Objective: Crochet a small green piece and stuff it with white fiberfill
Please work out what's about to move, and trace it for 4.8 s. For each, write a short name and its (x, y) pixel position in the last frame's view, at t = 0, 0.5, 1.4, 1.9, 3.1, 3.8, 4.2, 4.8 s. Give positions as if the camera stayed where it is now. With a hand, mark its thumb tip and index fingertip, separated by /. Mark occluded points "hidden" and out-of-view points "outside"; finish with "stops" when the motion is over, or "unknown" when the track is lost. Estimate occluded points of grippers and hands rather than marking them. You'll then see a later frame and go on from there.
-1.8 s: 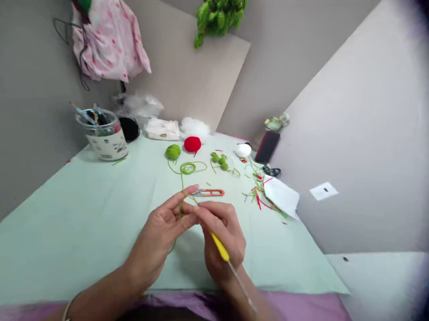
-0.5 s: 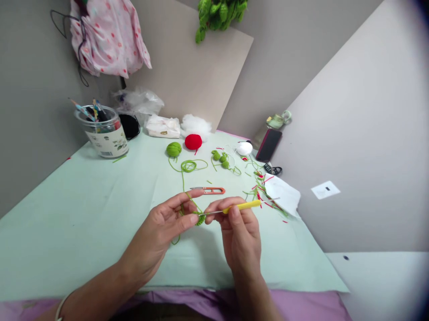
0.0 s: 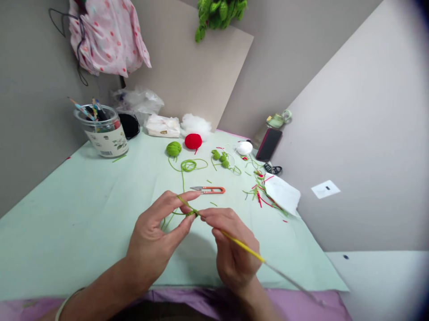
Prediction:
yellow-handled crochet hook: (245, 248) (249, 219) (242, 213) (246, 204) (242, 246) (244, 223) (251, 218) (251, 219)
small green crochet piece: (194, 213) (196, 220) (199, 215) (198, 219) (200, 216) (202, 219) (194, 212) (193, 213)
left hand: (197, 212)/(200, 197) (198, 209)/(202, 192) (207, 212)/(204, 190) (201, 207)/(203, 196) (203, 208)/(199, 187) (205, 215)/(203, 194) (198, 204)/(200, 192) (199, 207)/(197, 187)
right hand: (212, 229)/(202, 219) (231, 214)/(218, 214) (220, 208)/(211, 204) (233, 204)/(220, 210) (216, 223)/(205, 217) (216, 214)/(209, 211) (230, 212)/(221, 209) (233, 212)/(220, 211)

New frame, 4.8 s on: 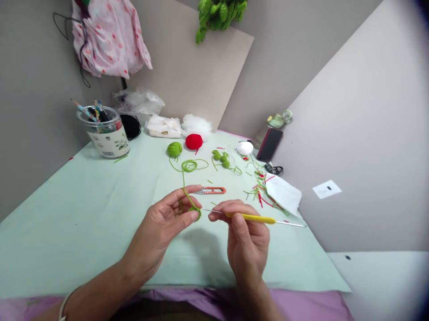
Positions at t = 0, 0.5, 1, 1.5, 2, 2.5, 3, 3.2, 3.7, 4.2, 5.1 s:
yellow-handled crochet hook: (255, 218) (254, 224) (250, 231) (246, 222) (247, 223) (246, 208) (258, 250) (261, 251) (252, 216) (255, 228) (254, 228)
small green crochet piece: (196, 213) (198, 215) (202, 215) (203, 218) (205, 223) (205, 221) (202, 219) (202, 220) (202, 220) (200, 216) (197, 219)
left hand: (202, 207)/(200, 188) (204, 208)/(196, 182) (208, 212)/(199, 184) (208, 212)/(193, 179) (212, 221)/(195, 180) (208, 214)/(195, 178) (201, 213)/(190, 176) (202, 216)/(191, 179) (203, 209)/(196, 184) (200, 211)/(198, 191) (201, 209)/(202, 188)
right hand: (236, 212)/(224, 211) (233, 217)/(219, 216) (226, 218)/(214, 216) (223, 213)/(216, 211) (225, 217)/(218, 215) (234, 205)/(226, 211) (226, 232)/(214, 229) (230, 234)/(218, 229) (235, 213)/(224, 216) (229, 219)/(217, 219) (231, 221)/(223, 220)

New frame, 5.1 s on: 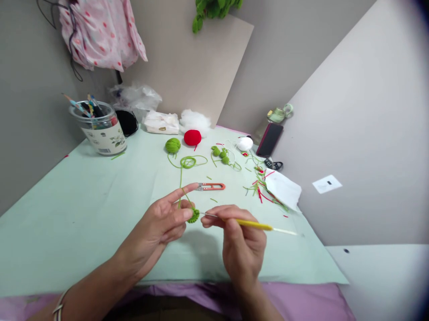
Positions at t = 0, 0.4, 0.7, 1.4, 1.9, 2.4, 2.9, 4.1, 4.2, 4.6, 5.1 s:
yellow-handled crochet hook: (252, 224) (241, 224) (250, 221) (236, 216) (235, 214) (234, 222) (242, 204) (243, 254) (239, 255) (242, 257) (239, 216)
small green crochet piece: (194, 216) (203, 217) (194, 209) (197, 211) (203, 213) (201, 208) (199, 212) (197, 207) (200, 208) (201, 213) (205, 218)
left hand: (197, 205)/(199, 184) (207, 212)/(201, 184) (199, 203)/(203, 190) (206, 213)/(198, 184) (206, 211)/(203, 187) (202, 204)/(202, 185) (200, 200)/(204, 188) (203, 207)/(198, 187) (202, 209)/(200, 191) (203, 209)/(206, 189) (206, 216)/(209, 193)
right hand: (229, 218)/(220, 216) (213, 215)/(205, 211) (222, 212)/(215, 207) (210, 211)/(208, 207) (209, 210)/(211, 209) (210, 211)/(205, 208) (229, 201)/(217, 206) (211, 226)/(201, 218) (209, 223)/(200, 217) (217, 227)/(208, 220) (219, 213)/(210, 216)

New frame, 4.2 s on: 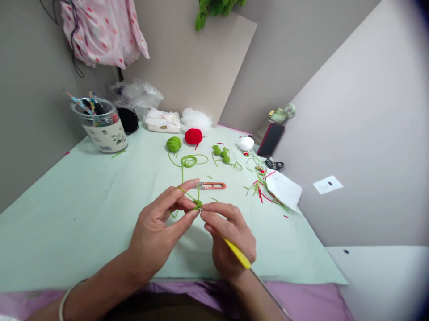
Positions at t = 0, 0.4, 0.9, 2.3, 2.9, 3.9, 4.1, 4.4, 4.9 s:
yellow-handled crochet hook: (237, 252) (239, 255) (238, 214) (214, 247) (227, 252) (235, 210) (240, 204) (247, 206) (238, 246)
small green crochet piece: (198, 205) (199, 210) (203, 216) hidden hidden (202, 213) (198, 212) (194, 211) (197, 214)
left hand: (200, 206)/(199, 188) (201, 206)/(205, 187) (204, 213)/(208, 191) (203, 204)/(201, 185) (204, 206)/(206, 189) (207, 214)/(206, 189) (204, 212)/(202, 189) (199, 209)/(200, 188) (199, 206)/(203, 189)
right hand: (207, 221)/(198, 214) (215, 224)/(206, 217) (217, 211)/(209, 213) (202, 217)/(192, 210) (207, 218)/(200, 211) (215, 206)/(207, 205) (223, 200)/(216, 203) (227, 203)/(215, 207) (211, 223)/(202, 217)

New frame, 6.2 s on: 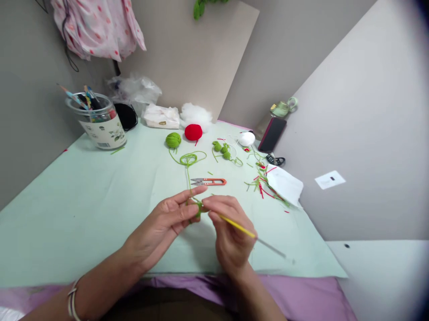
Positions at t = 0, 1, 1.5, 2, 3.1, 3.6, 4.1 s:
yellow-handled crochet hook: (239, 227) (245, 202) (243, 206) (245, 196) (253, 228) (240, 220) (239, 207)
right hand: (211, 211)/(202, 205) (230, 200)/(223, 203) (223, 200)/(214, 201) (233, 193)/(224, 201) (227, 217)/(217, 210) (211, 208)/(202, 205) (217, 203)/(208, 201)

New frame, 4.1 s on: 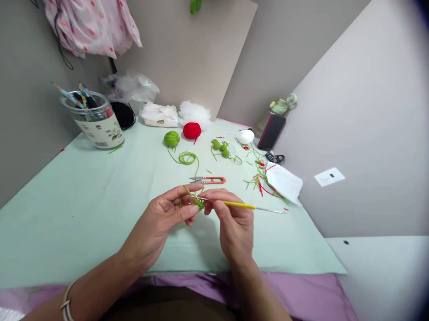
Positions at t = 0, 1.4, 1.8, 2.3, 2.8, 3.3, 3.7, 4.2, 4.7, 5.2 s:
yellow-handled crochet hook: (238, 205) (244, 213) (250, 205) (245, 195) (215, 254) (241, 214) (247, 205) (245, 197) (224, 252) (222, 240)
left hand: (203, 203)/(203, 188) (203, 203)/(205, 186) (197, 197)/(198, 186) (200, 202)/(201, 187) (202, 204)/(200, 179) (203, 202)/(202, 185) (197, 200)/(199, 187) (199, 204)/(201, 187) (198, 199)/(202, 182) (204, 199)/(205, 183)
right hand: (216, 201)/(207, 199) (214, 206)/(205, 202) (227, 201)/(218, 199) (232, 194)/(220, 200) (203, 221)/(192, 215) (210, 206)/(201, 201) (226, 202)/(215, 200) (229, 196)/(217, 201) (207, 218)/(194, 212) (207, 212)/(196, 204)

